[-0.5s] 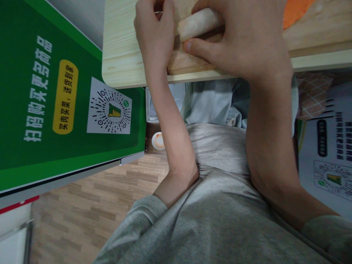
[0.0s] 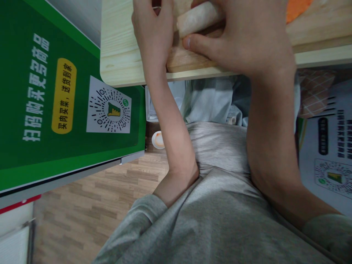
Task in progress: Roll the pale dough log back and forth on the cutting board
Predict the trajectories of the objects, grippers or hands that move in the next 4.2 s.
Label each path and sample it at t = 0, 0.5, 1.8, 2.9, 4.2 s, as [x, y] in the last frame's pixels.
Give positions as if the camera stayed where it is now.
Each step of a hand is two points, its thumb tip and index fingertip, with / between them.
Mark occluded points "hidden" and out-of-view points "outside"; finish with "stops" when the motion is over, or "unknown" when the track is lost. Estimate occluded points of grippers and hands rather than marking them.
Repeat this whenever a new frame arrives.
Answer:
pale wooden rolling pin: [211, 13] [211, 15] [212, 13] outside outside
right hand: [189, 38]/[197, 8] [190, 36]/outside [186, 36]/[197, 5] [187, 35]/[196, 15] [190, 42]/[193, 15]

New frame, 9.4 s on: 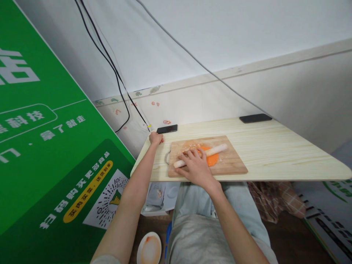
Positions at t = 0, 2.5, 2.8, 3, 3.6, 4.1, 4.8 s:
right hand: [175, 168]/[178, 158] [176, 170]/[178, 158] [192, 152]/[193, 143] [200, 146]/[202, 143] [212, 150]/[217, 144] [209, 144]/[208, 138] [212, 148]/[211, 137]

